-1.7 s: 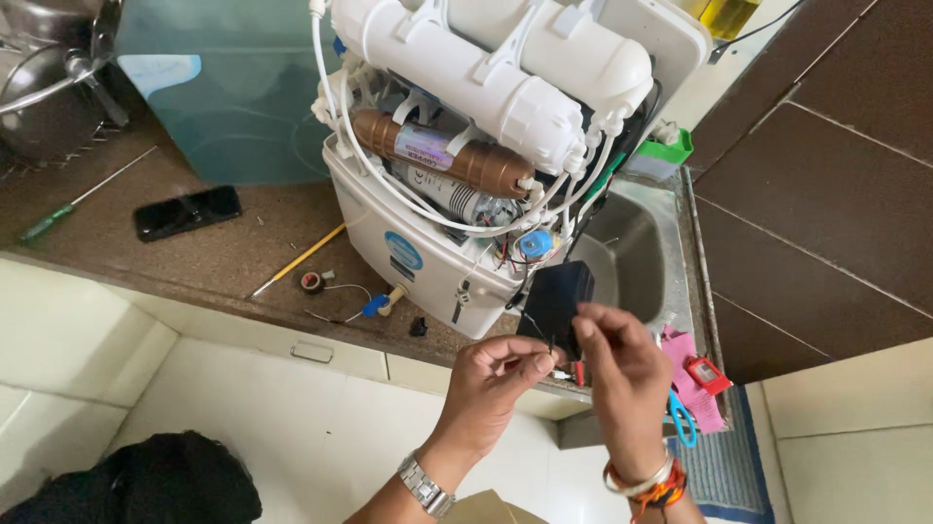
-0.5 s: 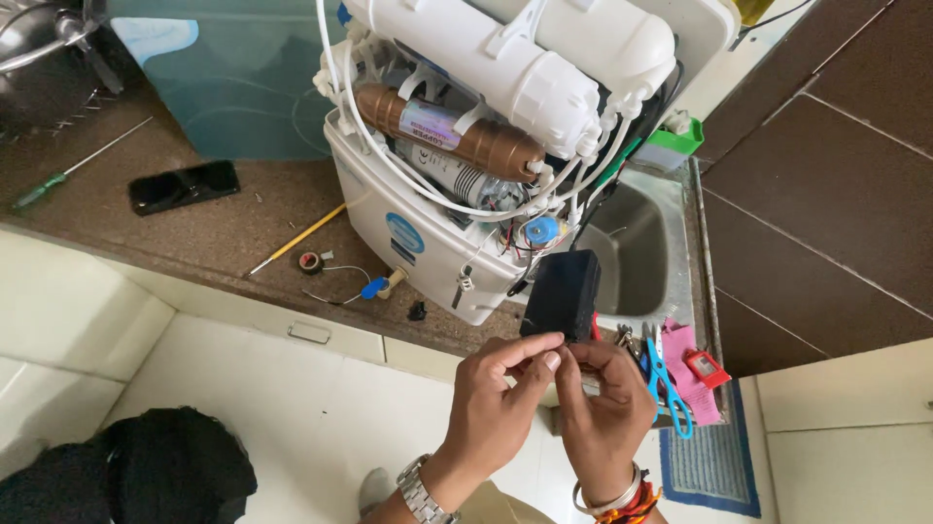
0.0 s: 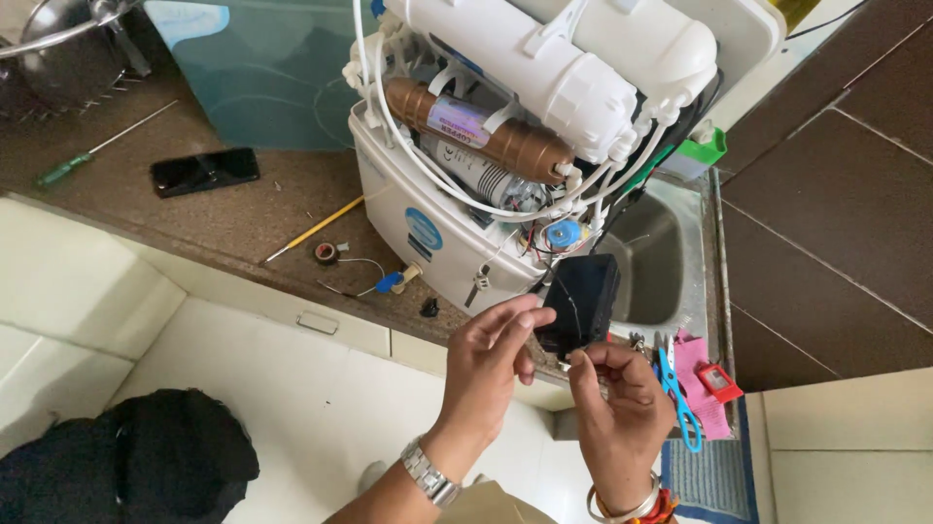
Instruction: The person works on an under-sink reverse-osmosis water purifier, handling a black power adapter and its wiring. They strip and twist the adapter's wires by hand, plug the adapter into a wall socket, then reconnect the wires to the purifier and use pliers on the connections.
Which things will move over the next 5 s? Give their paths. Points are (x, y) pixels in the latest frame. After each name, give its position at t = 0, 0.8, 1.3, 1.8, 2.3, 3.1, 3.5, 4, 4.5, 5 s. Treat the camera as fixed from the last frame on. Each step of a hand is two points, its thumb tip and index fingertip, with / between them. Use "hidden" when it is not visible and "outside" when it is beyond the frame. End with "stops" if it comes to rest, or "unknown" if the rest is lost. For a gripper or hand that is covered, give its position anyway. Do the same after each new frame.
black power adapter: (579, 303) (599, 284) (594, 256) stops
left hand: (530, 318)/(539, 303) (557, 312)/(563, 318) (533, 289)/(542, 298) (531, 289)/(540, 297) (530, 286)/(539, 294) (535, 286)/(541, 295) (540, 292)/(548, 303) (533, 286)/(541, 295) (537, 297)/(546, 307) (535, 286)/(543, 293)
right hand: (579, 360)/(587, 354) (606, 325)/(612, 326) (567, 289)/(570, 289) (564, 289)/(566, 287) (563, 293)/(568, 294) (563, 291)/(567, 293) (569, 289)/(572, 296) (560, 290)/(564, 293) (572, 293)/(574, 298) (567, 286)/(571, 291)

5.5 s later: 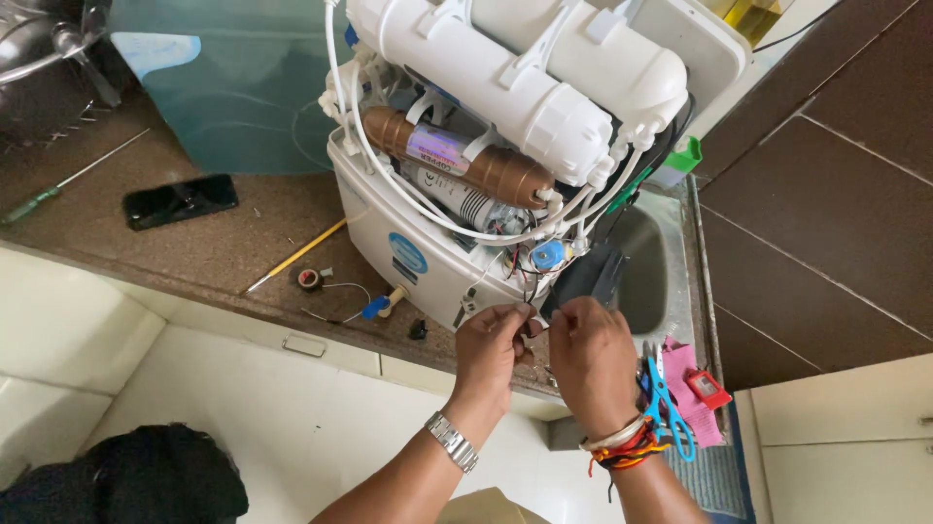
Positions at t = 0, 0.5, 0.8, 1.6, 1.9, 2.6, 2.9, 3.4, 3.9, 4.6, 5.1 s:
black power adapter: (588, 277) (586, 272) (586, 272) (588, 274) (586, 283) (584, 277) (587, 276) (585, 279) (579, 306) (577, 317) (577, 326)
left hand: (526, 307)/(532, 316) (526, 305)/(535, 313) (526, 305)/(535, 314) (528, 309)/(535, 318) (530, 317)/(536, 328) (532, 315)/(540, 323) (523, 307)/(530, 315) (524, 308)/(532, 316) (544, 333)/(547, 342) (548, 360)/(552, 367) (553, 371)/(557, 386)
right hand: (559, 315)/(564, 318) (557, 307)/(560, 314) (558, 308)/(563, 313) (560, 308)/(564, 315) (561, 322)/(564, 324) (559, 313)/(565, 319) (551, 305)/(556, 313) (554, 314)/(560, 318) (583, 354)/(592, 352) (587, 373)/(599, 368) (578, 383)/(594, 382)

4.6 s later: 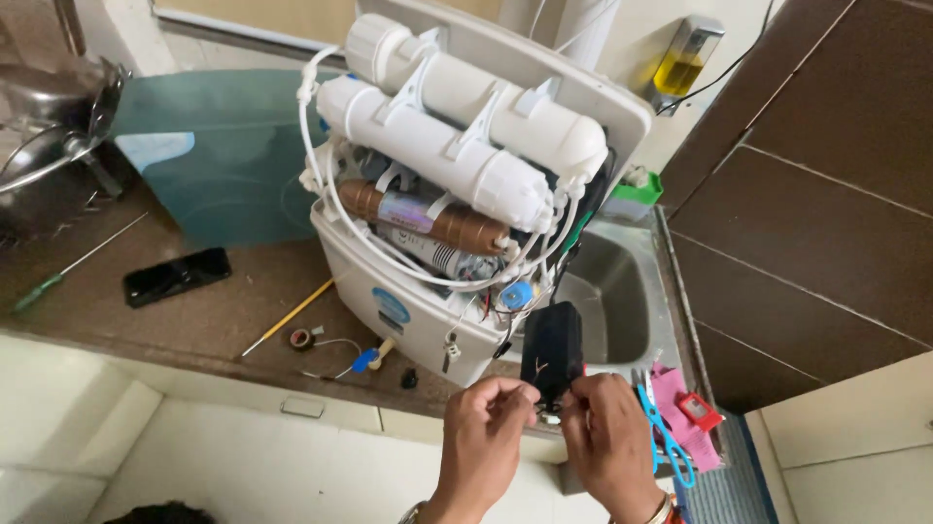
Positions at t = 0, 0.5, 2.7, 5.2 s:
black power adapter: (551, 348) (551, 357) (471, 372) hidden
left hand: (528, 391)/(534, 398) (533, 402)/(540, 416) (432, 414)/(427, 371) unknown

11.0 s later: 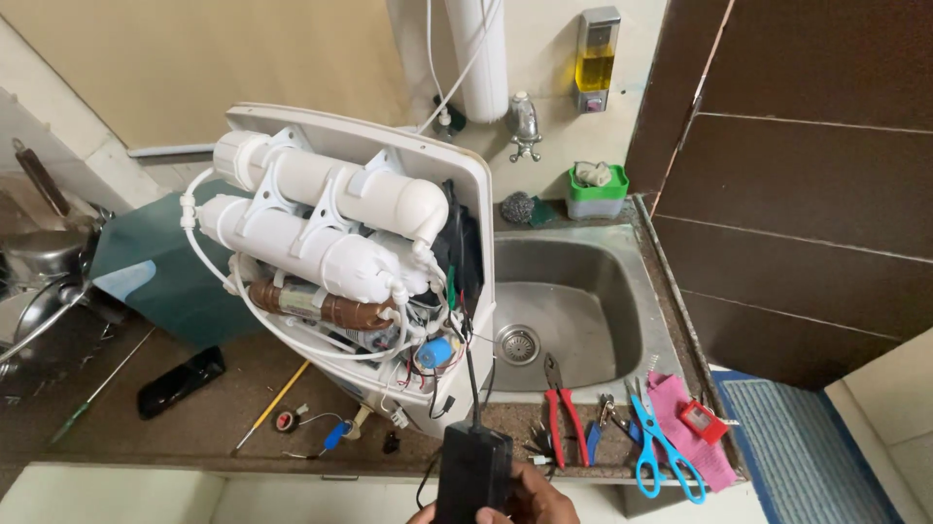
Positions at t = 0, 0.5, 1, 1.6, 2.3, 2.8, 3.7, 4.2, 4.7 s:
black power adapter: (475, 475) (495, 460) (452, 477) (468, 474) (450, 477) (471, 424) (476, 390) (472, 399) (470, 402)
black cable with taped red and black wires: (466, 327) (466, 327) (466, 327) (486, 325) (493, 343) (473, 324) (465, 307) (470, 318) (463, 328)

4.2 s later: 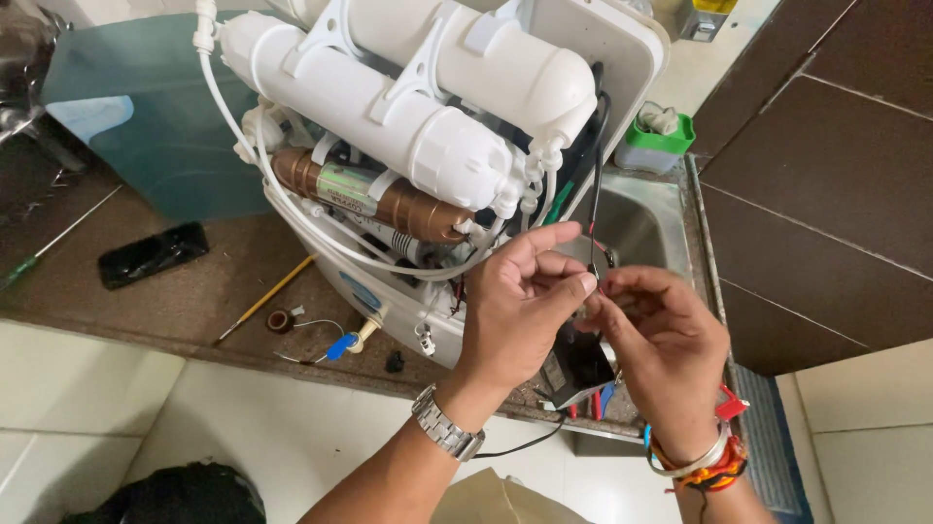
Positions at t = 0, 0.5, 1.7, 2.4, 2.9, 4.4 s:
black power adapter: (579, 365) (571, 367) (565, 395) (564, 396) (566, 403) (631, 380)
black cable with taped red and black wires: (593, 269) (575, 278) (584, 270) (587, 268) (582, 274) (649, 242)
left hand: (588, 281)/(579, 233) (564, 292)/(554, 254) (563, 313)/(551, 276) (552, 348)/(538, 324) (543, 355)/(527, 330) (652, 298)/(621, 309)
right hand: (599, 304)/(617, 275) (585, 306)/(591, 286) (598, 274)/(568, 283) (597, 277)/(581, 286) (604, 270)/(571, 286) (660, 235)/(649, 252)

